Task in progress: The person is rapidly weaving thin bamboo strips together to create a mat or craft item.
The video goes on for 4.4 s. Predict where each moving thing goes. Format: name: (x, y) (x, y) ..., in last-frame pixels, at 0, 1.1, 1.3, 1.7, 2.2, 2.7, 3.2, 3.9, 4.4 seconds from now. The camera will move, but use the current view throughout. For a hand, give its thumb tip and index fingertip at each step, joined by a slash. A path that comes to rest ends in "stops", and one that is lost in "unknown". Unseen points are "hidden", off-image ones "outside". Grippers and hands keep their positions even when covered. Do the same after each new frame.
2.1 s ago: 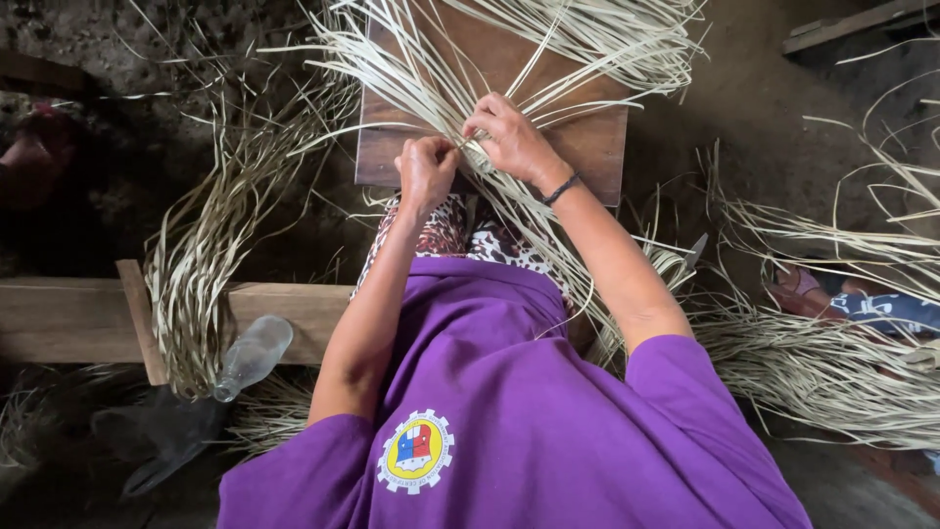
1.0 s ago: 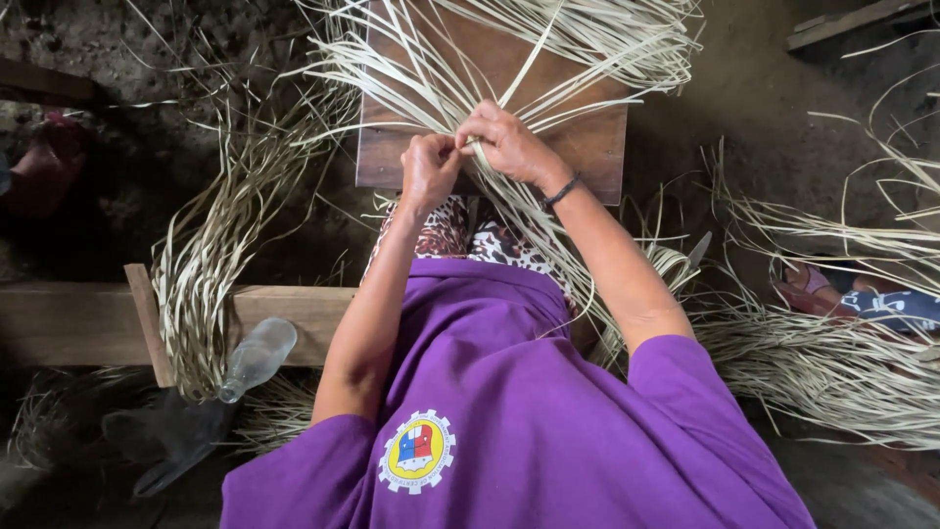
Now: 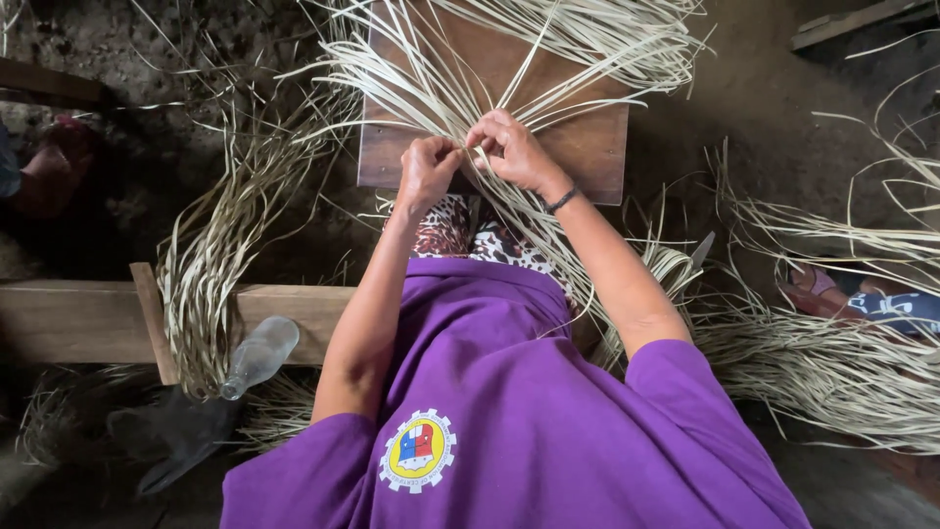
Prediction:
right hand: (473, 165)/(468, 143) (458, 147)/(472, 140) (457, 142)/(469, 137) (455, 143)/(465, 139) (451, 140)/(468, 138) (454, 139)/(472, 139) (473, 138)/(466, 145) (475, 141)/(471, 141) (481, 148)/(475, 148)

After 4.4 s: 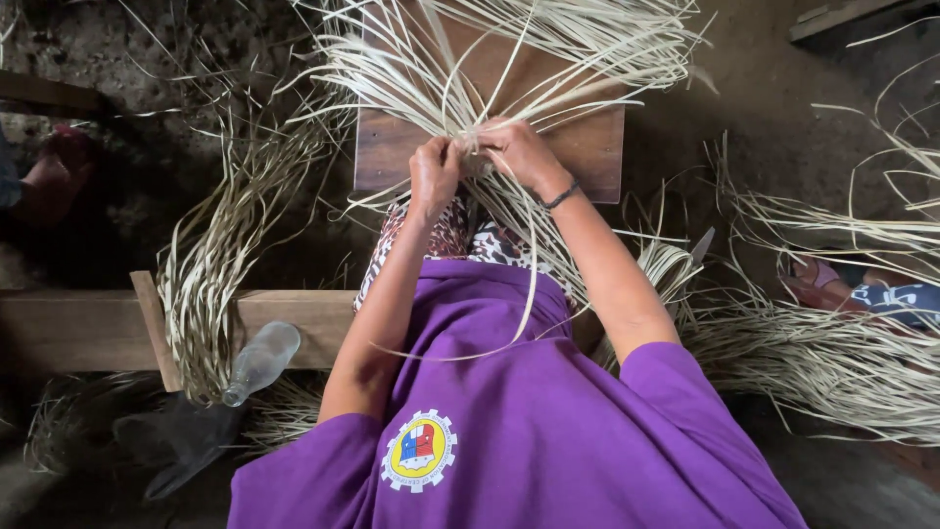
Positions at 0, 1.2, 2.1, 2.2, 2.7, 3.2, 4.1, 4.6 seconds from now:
partly woven bamboo piece: (470, 150) (478, 155) (481, 175) (480, 174) (485, 165) stops
thin bamboo strip: hidden hidden hidden hidden hidden hidden outside (848, 16)
left hand: (457, 145)/(463, 155) (467, 151)/(465, 159) (367, 58)/(363, 61) (342, 42)/(341, 60) (505, 185)/(494, 182) (503, 187)/(495, 188) (498, 181)/(490, 182) (507, 185)/(501, 180)
right hand: (480, 149)/(474, 149) (749, 169)/(849, 184) (485, 206)/(489, 200) (486, 204)/(489, 197) (697, 51)/(699, 24) (716, 9)/outside (668, 41)/(669, 37) outside

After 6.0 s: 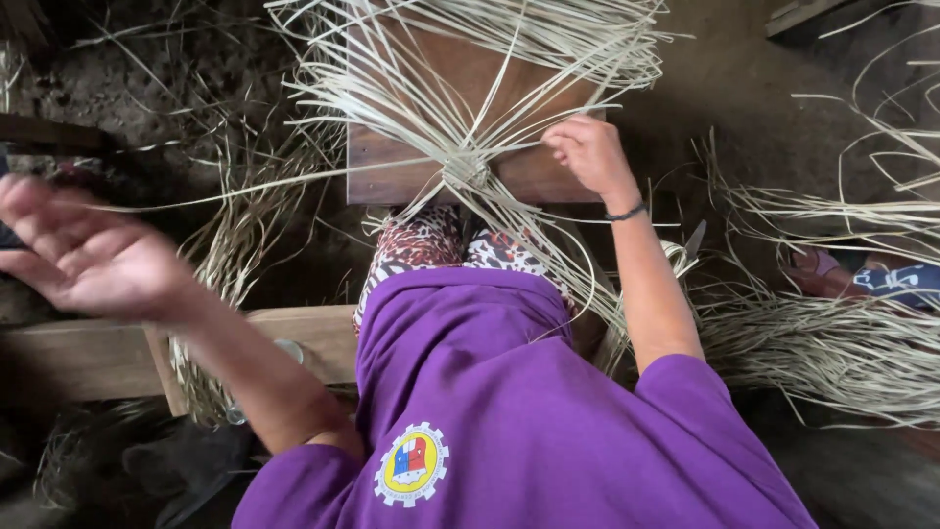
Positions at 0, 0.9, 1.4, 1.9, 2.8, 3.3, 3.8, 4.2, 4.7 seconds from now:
left hand: outside (440, 167)/(443, 169) (438, 173)/(438, 169) (444, 170)/(446, 168) (435, 170)/(439, 168) (440, 164)/(443, 160) stops
right hand: (557, 144)/(547, 142) (445, 156)/(449, 152) (484, 128)/(467, 121) (446, 145)/(428, 152) (432, 154)/(436, 149) (430, 154)/(435, 147) (441, 155)/(441, 152) (439, 156)/(437, 149) (444, 148)/(452, 147)

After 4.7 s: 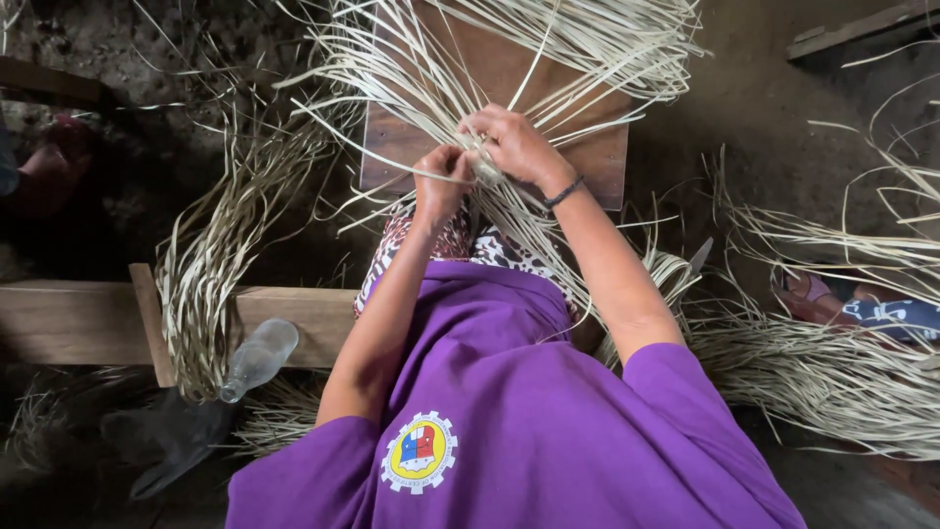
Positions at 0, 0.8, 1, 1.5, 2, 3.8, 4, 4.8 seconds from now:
partly woven bamboo piece: (479, 159) (482, 166) (490, 167) (495, 171) (493, 168) (486, 171) (501, 177) (488, 169)
thin bamboo strip: hidden hidden hidden hidden outside (885, 149) (795, 111) (417, 163)
left hand: (467, 156)/(470, 160) (464, 159)/(466, 161) (472, 155)/(475, 163) (477, 155)/(471, 167) (475, 157)/(472, 167) (452, 148)/(443, 149) (491, 197)/(485, 174) (305, 178)/(303, 181)
right hand: (472, 145)/(480, 144) (487, 179)/(472, 152) (552, 157)/(554, 166) (680, 99)/(693, 82) (681, 21)/(680, 46) outside (559, 179)/(541, 173) (593, 140)/(592, 143)

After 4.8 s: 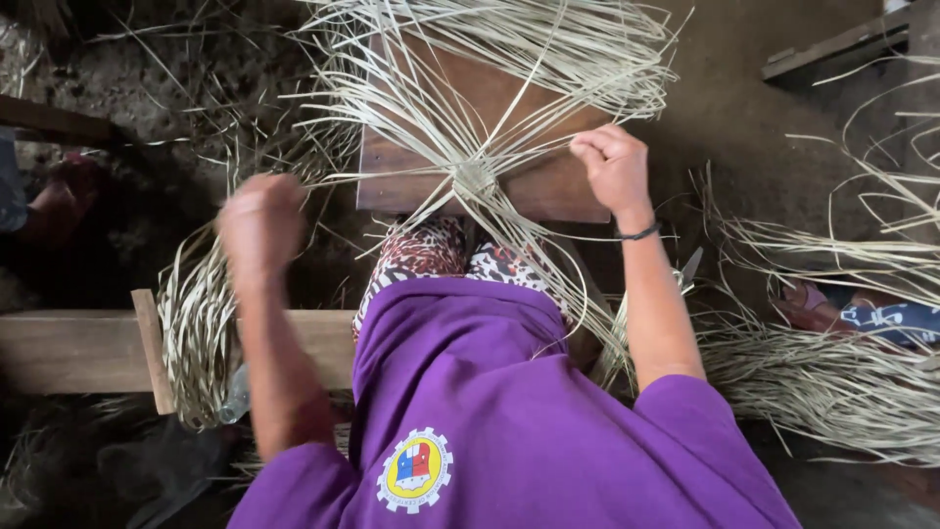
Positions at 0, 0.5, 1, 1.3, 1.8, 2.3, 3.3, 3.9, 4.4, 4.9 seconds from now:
thin bamboo strip: (404, 172) (391, 169) (375, 162) (375, 157) (371, 151) (253, 134) hidden hidden hidden hidden
left hand: (296, 190)/(295, 193) (346, 167)/(357, 154) (454, 168)/(452, 171) (457, 162)/(455, 167) (455, 163)/(455, 163) (446, 167)/(451, 172) (455, 169)/(455, 164) (455, 165)/(454, 169) (453, 162)/(457, 168) (451, 152)/(450, 156)
right hand: (573, 145)/(572, 148) (497, 166)/(498, 163) (466, 156)/(463, 151) (461, 151)/(461, 151) (466, 172)/(470, 170) (406, 29)/(401, 42) (444, 152)/(448, 151) (453, 144)/(446, 149) (457, 175)/(464, 169) (636, 188)/(670, 168)

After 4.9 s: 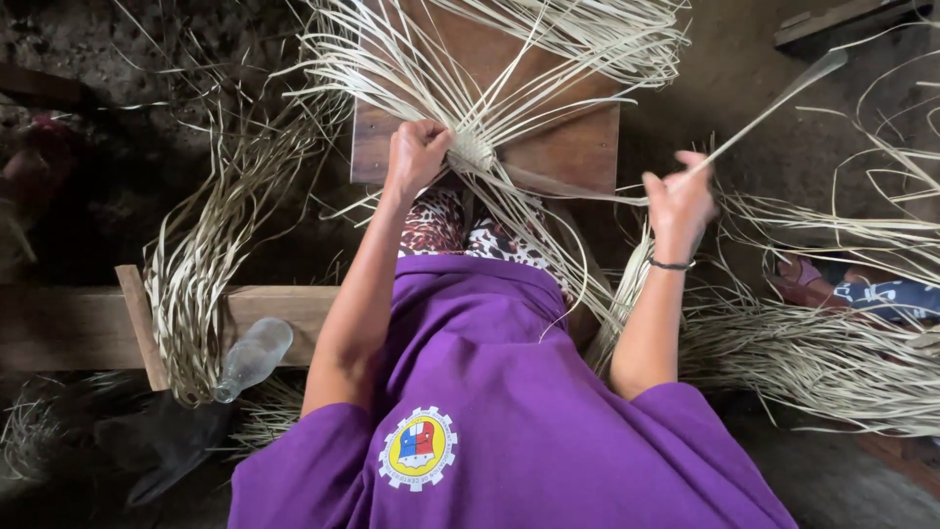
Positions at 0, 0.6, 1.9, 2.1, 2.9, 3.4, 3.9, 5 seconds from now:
partly woven bamboo piece: (470, 148) (480, 148) (491, 133) (492, 127) (492, 129) (491, 127) (486, 141) (490, 151)
left hand: (453, 136)/(451, 140) (466, 128)/(463, 137) (467, 145)/(477, 139) (453, 161)/(457, 158) (455, 171)/(451, 163) (460, 170)/(459, 160) (415, 89)/(467, 117) unknown
right hand: (645, 176)/(681, 156) (474, 185)/(499, 134) (501, 165)/(508, 159) (503, 158)/(509, 157) (506, 157)/(511, 167) (501, 158)/(505, 168) (510, 170)/(512, 150) (514, 173)/(519, 156)

